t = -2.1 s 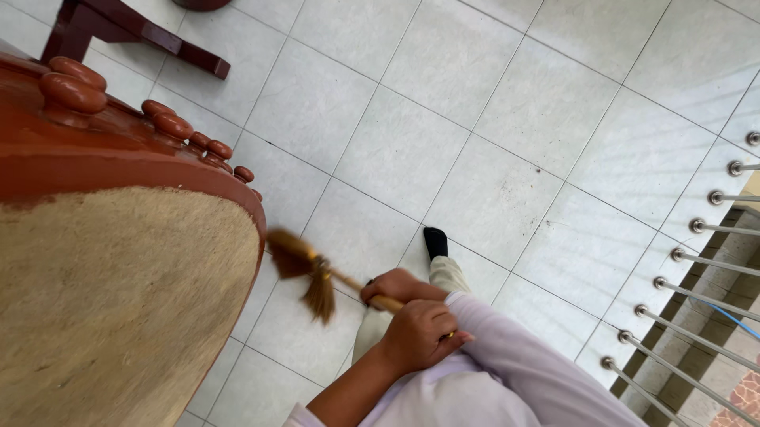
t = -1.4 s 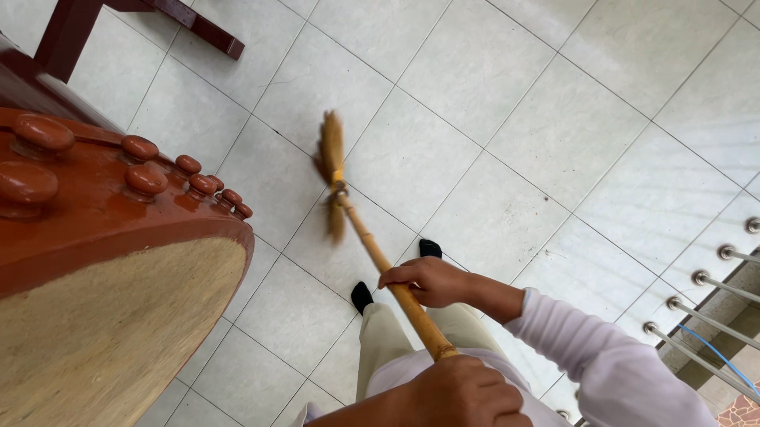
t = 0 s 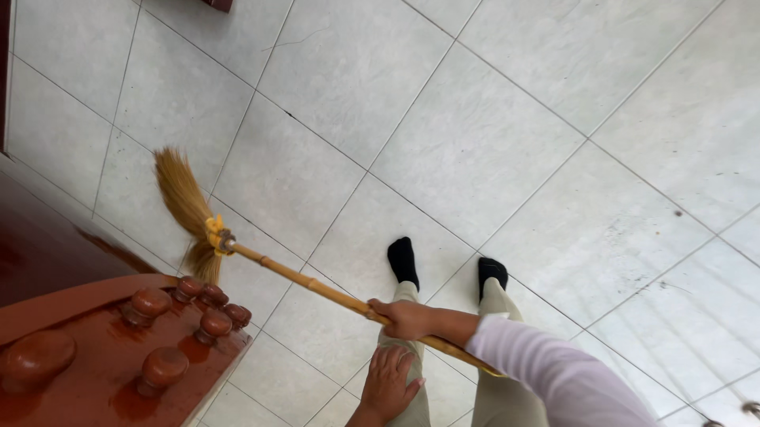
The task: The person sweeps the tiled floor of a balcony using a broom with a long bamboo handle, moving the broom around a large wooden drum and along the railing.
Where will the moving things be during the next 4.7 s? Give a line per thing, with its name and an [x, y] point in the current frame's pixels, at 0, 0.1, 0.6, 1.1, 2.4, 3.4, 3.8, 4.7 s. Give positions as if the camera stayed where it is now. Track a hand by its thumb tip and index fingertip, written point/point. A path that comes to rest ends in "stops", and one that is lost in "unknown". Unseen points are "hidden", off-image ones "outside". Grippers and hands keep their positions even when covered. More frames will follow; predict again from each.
straw broom with bamboo handle: [309, 283] [292, 283] [467, 202] [279, 297] [486, 179] [642, 364] [615, 369] outside
left hand: [418, 382]/[409, 360] [410, 380]/[405, 361] [412, 369]/[415, 354] [403, 357]/[403, 340] [402, 355]/[399, 337] outside outside outside
right hand: [387, 330]/[368, 301] [351, 321]/[337, 300] [524, 374]/[528, 323] [334, 317]/[317, 303] [524, 343]/[536, 289] outside [600, 421]/[597, 397] outside

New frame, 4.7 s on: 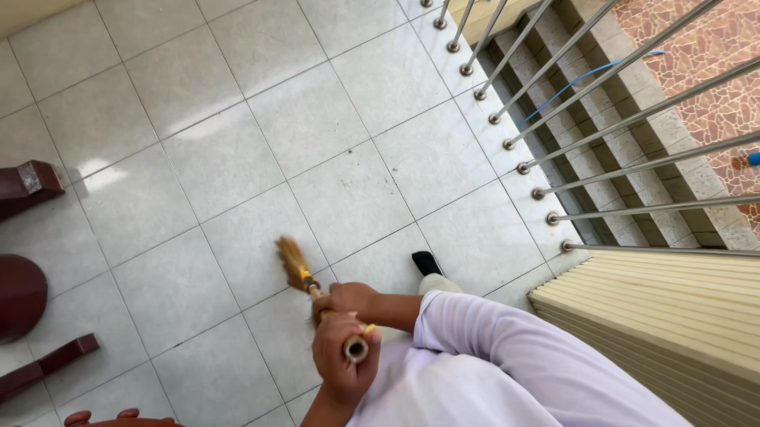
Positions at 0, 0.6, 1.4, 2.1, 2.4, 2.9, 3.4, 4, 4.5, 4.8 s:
straw broom with bamboo handle: [318, 300] [377, 187] [322, 208] [205, 286] [226, 201] [151, 142] [86, 276] outside outside outside
left hand: [377, 330]/[358, 331] [405, 220]/[392, 225] [368, 238]/[348, 245] [266, 283]/[246, 298] [268, 176]/[257, 193] [177, 187]/[178, 208] [107, 191]/[113, 209] outside outside outside/[3, 136]
right hand: [332, 318]/[322, 314] [374, 214]/[372, 212] [346, 226]/[334, 223] [250, 322]/[243, 314] [268, 228]/[264, 224] [216, 195]/[207, 189] [162, 273]/[153, 275] [67, 249]/[62, 241] [67, 265]/[60, 271] [74, 197]/[69, 200]

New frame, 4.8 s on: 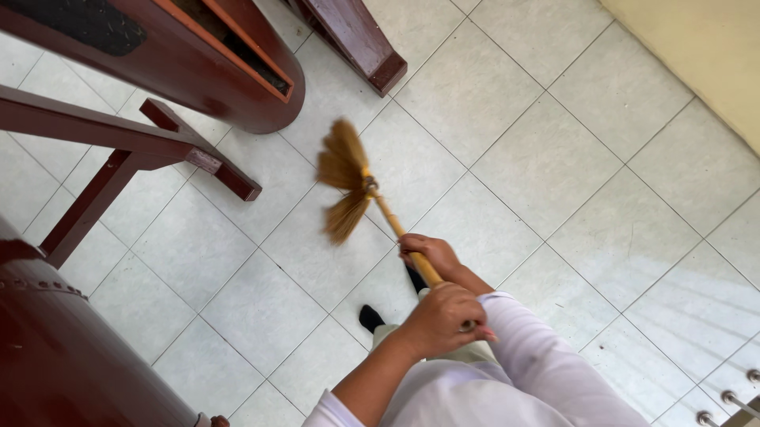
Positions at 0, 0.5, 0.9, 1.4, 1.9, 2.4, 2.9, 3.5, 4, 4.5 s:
straw broom with bamboo handle: [395, 225] [458, 228] [364, 172] [500, 147] outside outside outside outside outside outside
left hand: [494, 335]/[473, 325] outside/[478, 404] [444, 287]/[431, 270] [471, 244]/[461, 229] [536, 78]/[544, 46] outside outside outside outside outside
right hand: [405, 255]/[400, 251] [437, 258]/[439, 253] [370, 199]/[374, 194] [476, 175]/[481, 179] [477, 53]/[490, 54] outside outside outside outside outside

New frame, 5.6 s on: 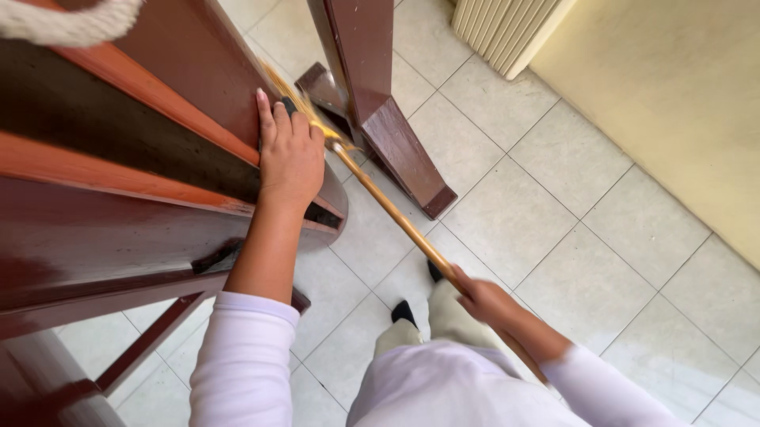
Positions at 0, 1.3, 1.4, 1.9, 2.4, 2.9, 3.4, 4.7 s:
straw broom with bamboo handle: [404, 223] [406, 325] [411, 319] [414, 274] [480, 364] [477, 359] outside outside
left hand: [316, 139]/[303, 129] [307, 101]/[299, 91] [304, 102]/[298, 92] [310, 106]/[296, 101] [292, 113]/[279, 107] [389, 269]/[379, 252] outside outside
right hand: [457, 295]/[451, 262] [446, 366]/[436, 353] [452, 363]/[442, 351] [449, 329]/[440, 315] outside [499, 403]/[488, 389] outside outside/[478, 412]

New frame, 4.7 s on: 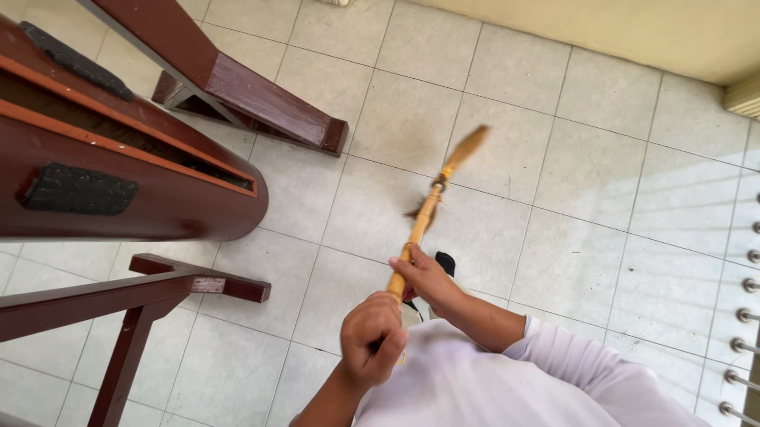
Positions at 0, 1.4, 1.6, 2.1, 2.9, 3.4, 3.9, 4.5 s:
straw broom with bamboo handle: [419, 228] [408, 26] outside [241, 11] outside [414, 59] [471, 3] outside
left hand: [405, 331]/[387, 344] [509, 146]/[473, 138] [435, 97]/[396, 88] [270, 2]/[255, 17] [290, 87]/[288, 92] [438, 66]/[416, 77] [493, 55]/[474, 52] outside
right hand: [394, 262]/[400, 254] [397, 99]/[400, 89] [318, 65]/[325, 52] [252, 76]/[256, 66] [282, 45]/[286, 32] [403, 116]/[406, 111] [441, 68]/[446, 61] outside

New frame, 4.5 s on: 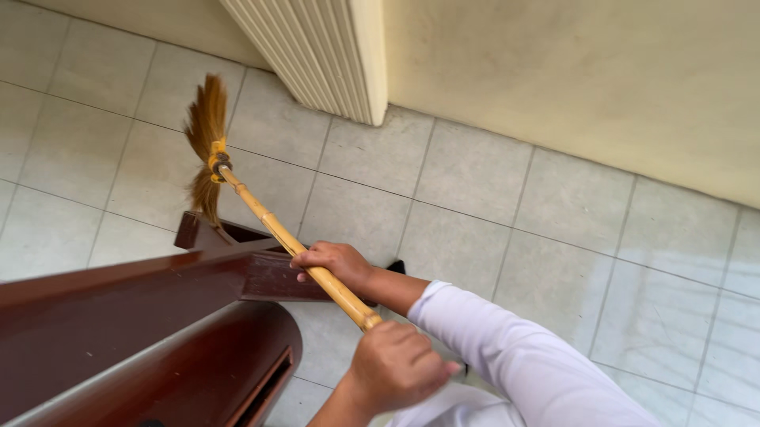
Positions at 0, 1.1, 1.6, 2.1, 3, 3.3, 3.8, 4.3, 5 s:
straw broom with bamboo handle: [275, 228] [369, 205] [524, 218] [627, 268] [706, 251] [686, 237] outside outside outside
left hand: [454, 364]/[417, 372] [494, 364]/[458, 353] [615, 328]/[582, 323] outside/[593, 421] [759, 407]/[744, 377] outside outside outside outside
right hand: [303, 271]/[294, 270] [370, 252]/[373, 242] [488, 247]/[491, 240] [565, 308]/[572, 296] [607, 276]/[616, 270] [605, 260]/[600, 250] outside outside outside

